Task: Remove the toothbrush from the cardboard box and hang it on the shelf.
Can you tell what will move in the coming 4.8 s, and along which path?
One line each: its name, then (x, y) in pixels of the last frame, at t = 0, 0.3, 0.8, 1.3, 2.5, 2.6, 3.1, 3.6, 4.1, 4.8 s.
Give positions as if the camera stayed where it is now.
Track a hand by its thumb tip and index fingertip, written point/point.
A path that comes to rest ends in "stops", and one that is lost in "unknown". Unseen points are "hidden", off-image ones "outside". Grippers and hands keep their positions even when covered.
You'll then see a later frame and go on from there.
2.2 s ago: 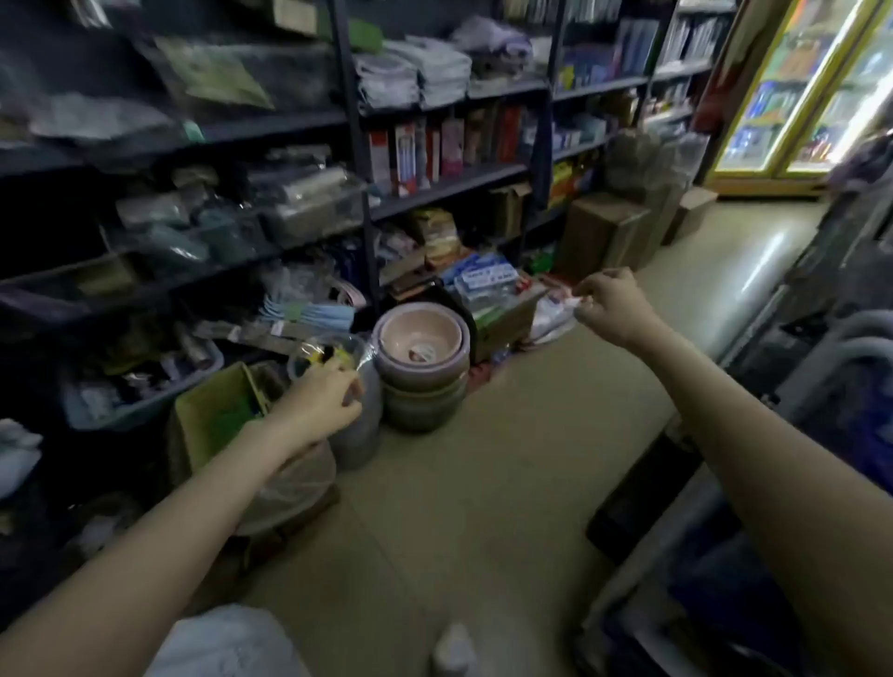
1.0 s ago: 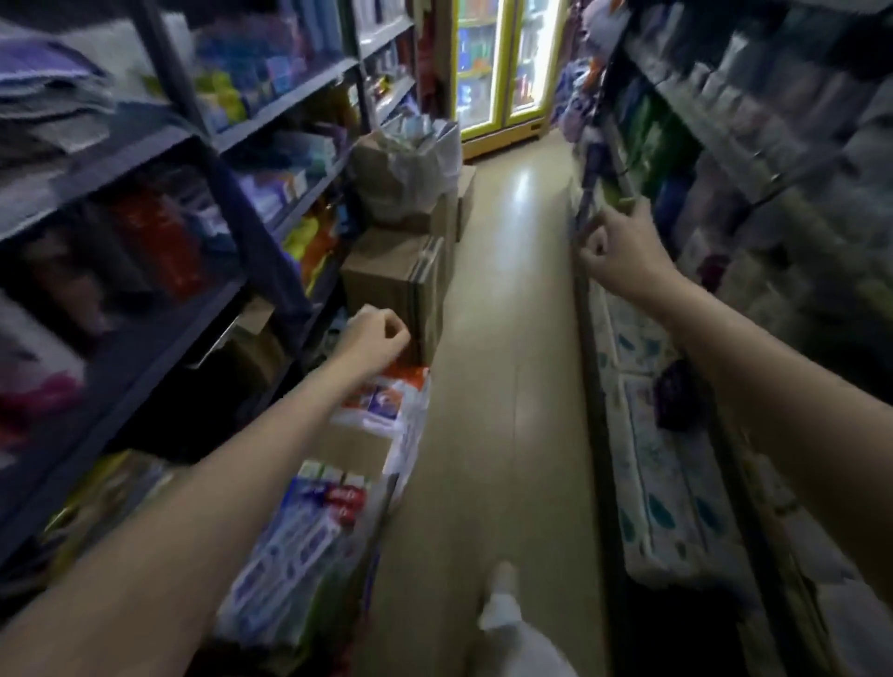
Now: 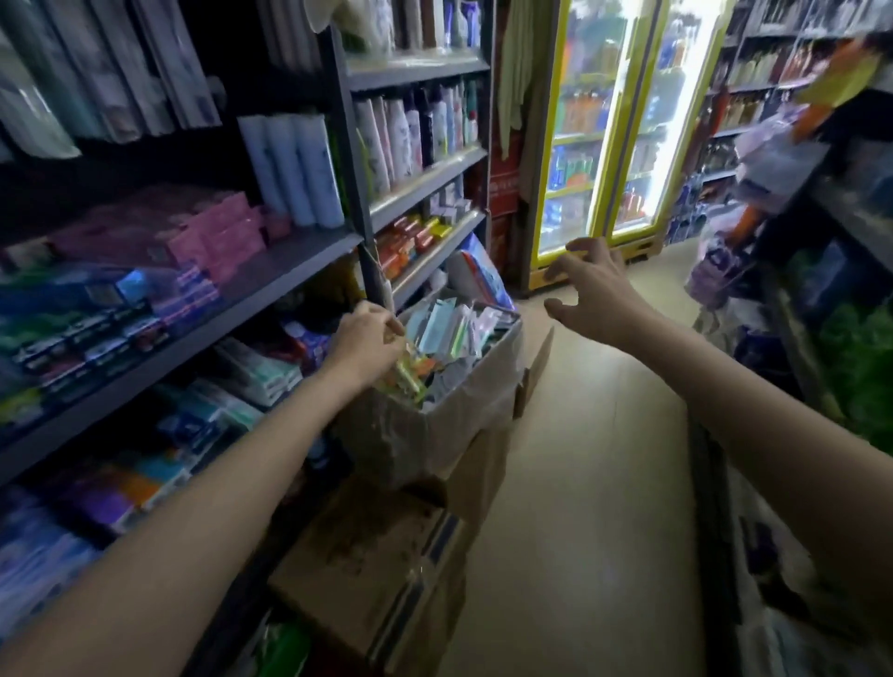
yellow pack with pink kids' toothbrush: hidden (426, 330) (413, 326) (414, 318) (383, 327) (380, 335) (363, 357) (235, 200) outside outside
light blue toothbrush pack: hidden hidden hidden hidden hidden hidden hidden (299, 151) (71, 126) outside
left hand: (400, 337)/(398, 333) (402, 336)/(393, 332) (419, 340)/(381, 332) (416, 333)/(390, 327) (379, 339)/(383, 346) (378, 350)/(381, 356) (363, 374)/(362, 378) (233, 229)/(238, 225) outside outside
right hand: (544, 302)/(548, 277) (501, 293)/(488, 259) (468, 313)/(437, 282) (437, 327)/(407, 314) (405, 329)/(388, 332) (395, 344)/(384, 349) (399, 338)/(403, 339) (333, 160)/(298, 151) (58, 81)/(52, 91) outside

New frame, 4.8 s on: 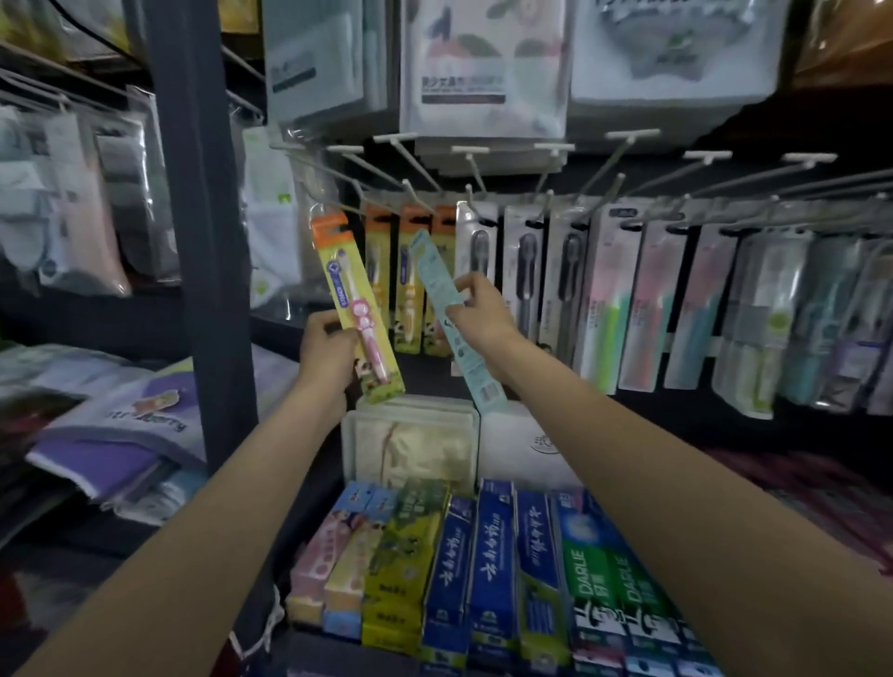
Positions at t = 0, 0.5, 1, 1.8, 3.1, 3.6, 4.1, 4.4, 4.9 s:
yellow pack with pink kids' toothbrush: (357, 307) (362, 287) (356, 274) stops
light blue toothbrush pack: (456, 322) (425, 285) (400, 284) (400, 284) (400, 284) (400, 284) (400, 284) (400, 284) hidden
yellow pack with pink kids' toothbrush: outside outside outside outside (749, 543) (345, 347) (363, 310) (380, 294) (381, 287)
yellow pack with green kids' toothbrush: outside outside outside outside outside (496, 397) (448, 290) (465, 286) (421, 279)
left hand: (359, 327)/(355, 315) (357, 304)/(363, 285) (380, 367)/(362, 347) outside outside (349, 412)/(352, 380) (348, 370)/(353, 314) (360, 350)/(350, 287) (368, 382)/(357, 351)
right hand: (452, 309)/(450, 292) (425, 272)/(421, 251) (523, 387)/(531, 364) outside outside (461, 363)/(459, 345) (435, 258)/(443, 249) (442, 252)/(458, 238) (510, 364)/(520, 345)

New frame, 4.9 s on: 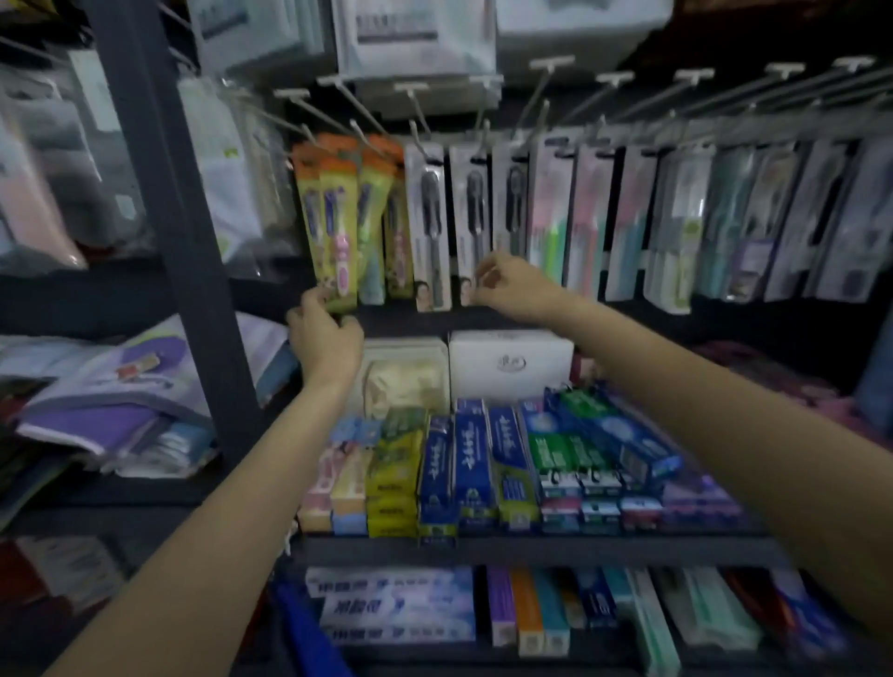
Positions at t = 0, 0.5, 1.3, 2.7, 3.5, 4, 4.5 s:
yellow kids' toothbrush pack with orange top: outside outside outside outside (659, 390) (620, 412) (564, 359)
white pack with gray toothbrush: hidden hidden hidden (728, 520) (489, 402) (416, 370) (449, 300)
left hand: (342, 319)/(327, 293) (744, 671)/(749, 635) outside (858, 551)/(854, 538) (506, 428)/(491, 373) (405, 390)/(390, 329) (438, 301)/(411, 232)
right hand: (467, 286)/(474, 272) outside outside outside (603, 365)/(605, 322) (543, 325)/(571, 308) (535, 305)/(527, 300)

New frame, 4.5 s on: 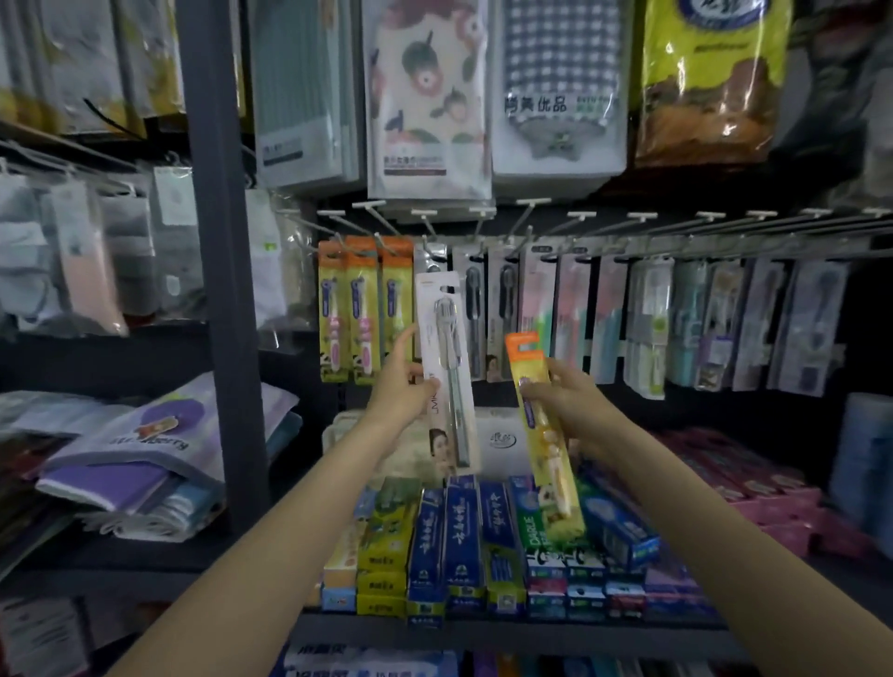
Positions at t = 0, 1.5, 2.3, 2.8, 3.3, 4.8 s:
yellow kids' toothbrush pack with orange top: (546, 437) (412, 330) (407, 324) (398, 310) stops
white pack with gray toothbrush: (446, 377) (473, 305) stops
left hand: (438, 380)/(418, 320) (338, 398)/(341, 373) (317, 409)/(323, 382) (404, 458)/(414, 440) outside outside
right hand: (521, 387)/(515, 382) (390, 303)/(394, 284) (396, 295)/(394, 282) (525, 403)/(528, 380) outside outside

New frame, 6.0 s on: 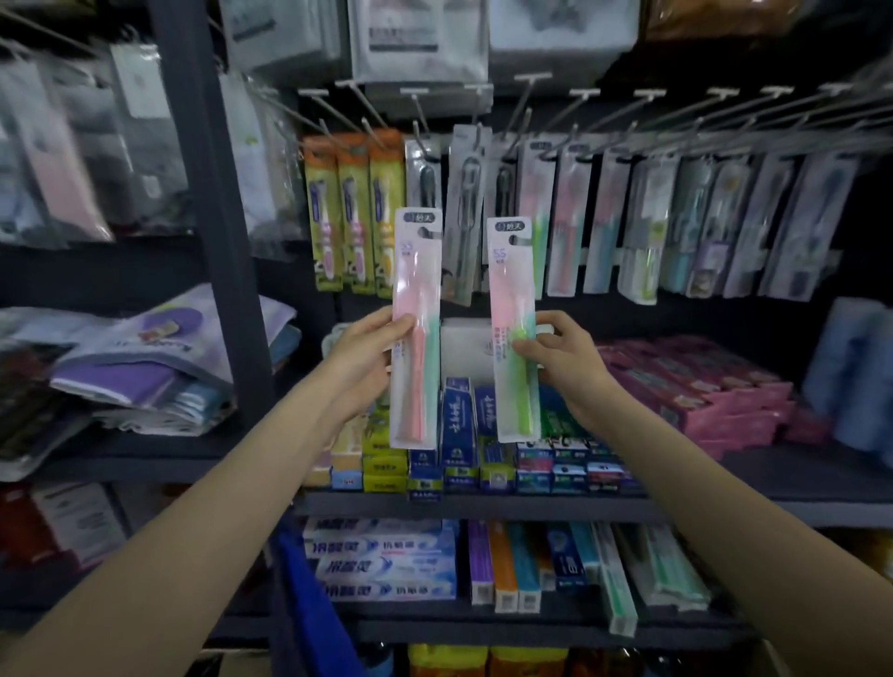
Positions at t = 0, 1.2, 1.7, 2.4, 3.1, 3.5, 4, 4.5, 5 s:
pastel pack with pink toothbrush: (416, 328) (425, 299) (539, 270) (632, 213) hidden hidden hidden hidden (595, 198)
pastel pack with green toothbrush: (513, 329) (569, 238) (537, 228) stops
white pack with bronze toothbrush: hidden hidden hidden hidden hidden outside outside (794, 596) (605, 375)
white pack with blue-gray toothbrush: hidden hidden hidden hidden hidden outside outside (857, 605) (646, 397)
left hand: (413, 321)/(425, 311) (422, 283)/(411, 246) (526, 259)/(513, 224) (503, 295)/(496, 274) (683, 457)/(698, 435) outside outside (745, 583)/(759, 525) (589, 378)/(586, 368)
right hand: (512, 340)/(521, 327) (578, 225)/(586, 201) (566, 259)/(560, 251) (656, 236)/(650, 204) (839, 437)/(827, 416) outside outside (824, 628)/(824, 588) (603, 421)/(609, 396)

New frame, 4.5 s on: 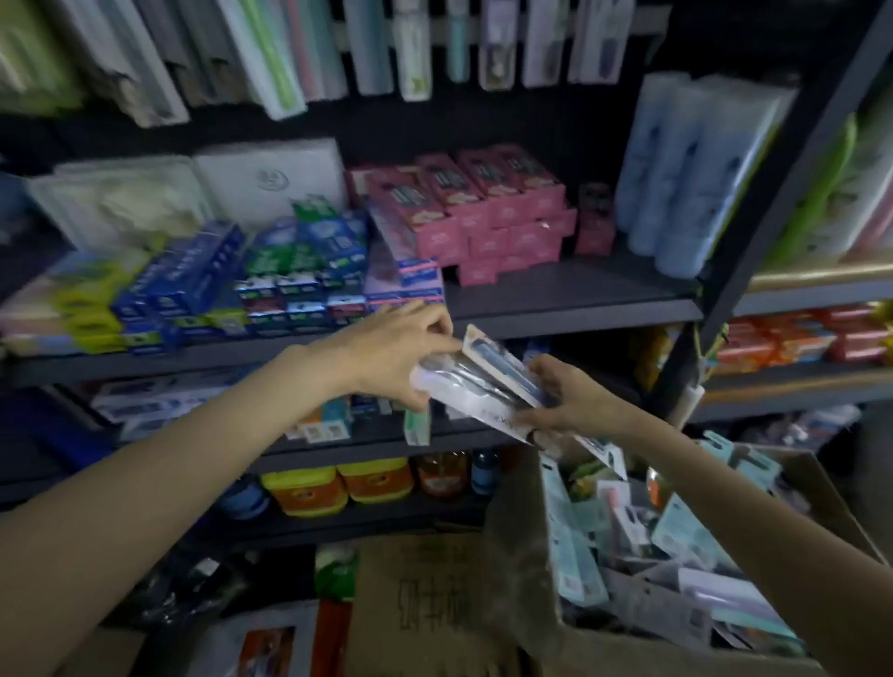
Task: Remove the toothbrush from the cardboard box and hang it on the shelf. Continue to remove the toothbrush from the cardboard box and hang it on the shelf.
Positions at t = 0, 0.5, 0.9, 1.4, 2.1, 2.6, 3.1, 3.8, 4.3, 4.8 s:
white pack with bronze toothbrush: (481, 398) (202, 180) (39, 141) (12, 95) (37, 115) outside outside outside outside outside
white pack with blue-gray toothbrush: (537, 398) (237, 203) (235, 168) (203, 122) (75, 34) (54, 58) outside outside stops
left hand: (433, 393)/(469, 339) (190, 187)/(177, 173) (46, 155)/(35, 137) (26, 110)/(16, 91) (59, 121)/(53, 106) outside outside outside outside (154, 76)/(127, 33)
right hand: (511, 420)/(522, 387) (227, 242)/(252, 213) (199, 106)/(266, 111) (187, 69)/(211, 64) (168, 44)/outside (132, 91)/(135, 64) outside outside (289, 46)/(300, 47) (398, 131)/(407, 126)

